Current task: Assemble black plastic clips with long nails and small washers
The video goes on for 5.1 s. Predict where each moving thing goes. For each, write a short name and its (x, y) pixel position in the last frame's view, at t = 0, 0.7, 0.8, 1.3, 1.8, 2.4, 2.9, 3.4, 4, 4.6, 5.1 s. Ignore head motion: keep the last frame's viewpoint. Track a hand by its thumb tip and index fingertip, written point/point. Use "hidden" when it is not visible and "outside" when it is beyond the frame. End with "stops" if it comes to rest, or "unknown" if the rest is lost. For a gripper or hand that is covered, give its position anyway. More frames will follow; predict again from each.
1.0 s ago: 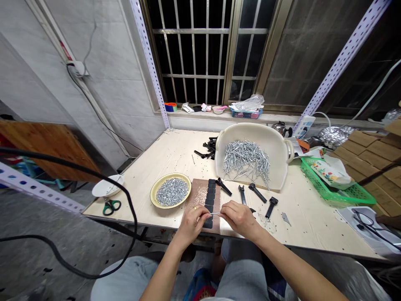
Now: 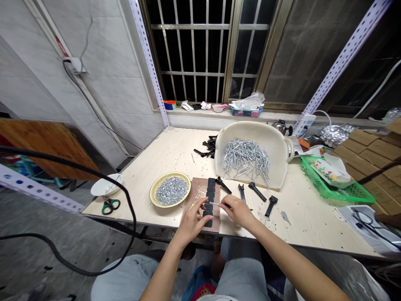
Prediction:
black plastic clip with long nail: (219, 205) (213, 209) (214, 189) (212, 212) hidden hidden hidden hidden hidden hidden hidden
black plastic clip with long nail: (271, 207) (271, 207) (271, 207) (271, 207) (271, 207) (273, 203) (205, 199) (205, 198) (213, 205) (215, 192) (216, 218)
left hand: (210, 215)/(209, 201) (189, 211)/(188, 202) (189, 213)/(187, 203) (176, 206)/(176, 203) unknown
right hand: (219, 203)/(221, 206) (215, 206)/(219, 209) (216, 199)/(219, 204) (215, 205)/(218, 209) (255, 245)/(258, 248) (267, 212)/(261, 213) (205, 199)/(206, 202) (204, 198)/(206, 202) (211, 206)/(208, 203) (218, 200)/(216, 202) (217, 207)/(216, 209)

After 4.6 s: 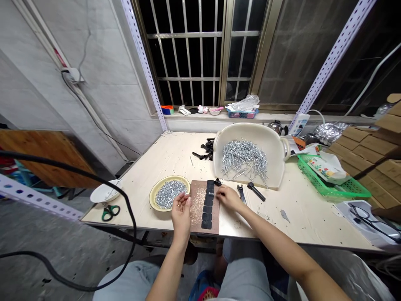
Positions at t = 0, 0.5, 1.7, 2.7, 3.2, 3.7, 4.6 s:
black plastic clip with long nail: (216, 195) (218, 221) hidden hidden hidden hidden hidden
black plastic clip with long nail: (241, 194) (241, 194) (246, 193) (199, 202) (200, 201) (201, 202) (206, 203)
left hand: (190, 201)/(184, 195) (182, 203)/(178, 199) (174, 196)/(174, 195) (187, 195)/(184, 193) (193, 198)/(188, 195) (196, 199)/(189, 197) (199, 200)/(193, 198)
right hand: (218, 203)/(217, 205) (218, 210)/(218, 212) (245, 204)/(241, 207) (199, 203)/(201, 205) (201, 202)/(203, 204) (202, 202)/(204, 205) (208, 204)/(208, 207)

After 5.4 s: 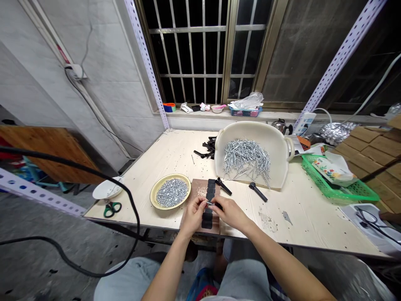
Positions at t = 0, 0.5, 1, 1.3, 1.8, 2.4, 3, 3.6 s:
black plastic clip with long nail: (214, 205) (220, 197) (217, 224) (216, 222) (215, 198) (316, 266) (318, 271) hidden
left hand: (206, 202)/(207, 202) (206, 202)/(204, 195) (191, 201)/(190, 197) (188, 202)/(187, 199) (188, 203)/(189, 202) (243, 194)/(245, 188) (314, 260)/(307, 257) (257, 205)/(244, 193)
right hand: (212, 207)/(212, 206) (223, 200)/(218, 199) (219, 211)/(216, 213) (216, 211)/(214, 213) (216, 204)/(213, 205) (315, 266)/(306, 256) (315, 271)/(310, 271) outside

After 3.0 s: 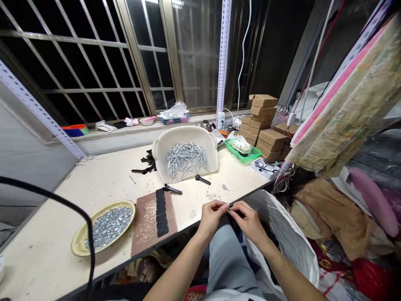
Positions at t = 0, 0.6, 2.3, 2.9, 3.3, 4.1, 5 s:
black plastic clip: (203, 180) (203, 180) hidden (209, 194) (182, 185) hidden hidden
bunch of black plastic clips: hidden hidden (148, 170) (140, 176) (164, 194) (192, 205) (178, 196)
left hand: (229, 205)/(228, 206) (197, 192)/(188, 188) (150, 168)/(150, 167) (143, 182)/(140, 181) (174, 190)/(171, 189) (195, 211)/(197, 196) (185, 197)/(183, 193)
right hand: (231, 211)/(231, 213) (258, 225)/(259, 228) unknown

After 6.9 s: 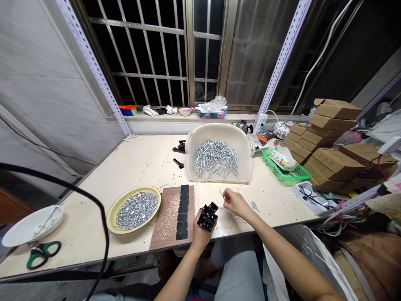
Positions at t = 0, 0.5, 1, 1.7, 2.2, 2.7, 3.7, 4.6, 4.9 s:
bunch of black plastic clips: (208, 217) (209, 215) (203, 208) (216, 216) (209, 214) (200, 208) (202, 210) (203, 210) (199, 211)
long silver nail: (221, 193) (214, 201) hidden hidden hidden hidden hidden hidden hidden
right hand: (226, 202)/(222, 194) (218, 207)/(212, 200) (240, 180)/(241, 178) (236, 199)/(235, 203) (222, 172)/(222, 175) (216, 172)/(215, 162) (210, 181)/(207, 182) (212, 209)/(208, 195) (201, 194)/(201, 195)

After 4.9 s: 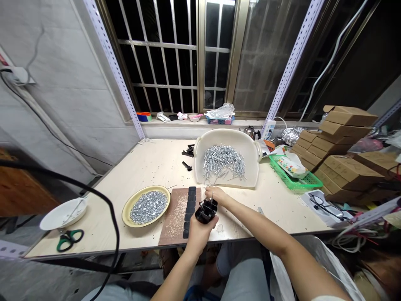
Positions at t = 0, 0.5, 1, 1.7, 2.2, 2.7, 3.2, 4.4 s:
bunch of black plastic clips: (206, 211) (211, 208) (208, 209) (213, 195) (209, 183) (215, 190) (210, 185) (220, 191)
left hand: (217, 217)/(213, 212) (215, 213)/(213, 206) (218, 212)/(213, 204) (223, 198)/(220, 189) (222, 193)/(218, 186) (221, 191)/(215, 185) (220, 191)/(216, 186) (228, 199)/(225, 190)
right hand: (209, 196)/(208, 197) (220, 190)/(221, 176) (228, 195)/(226, 183) (233, 193)/(230, 193) (231, 199)/(229, 201) (230, 202)/(228, 205) (231, 204)/(228, 208) (230, 195)/(232, 181)

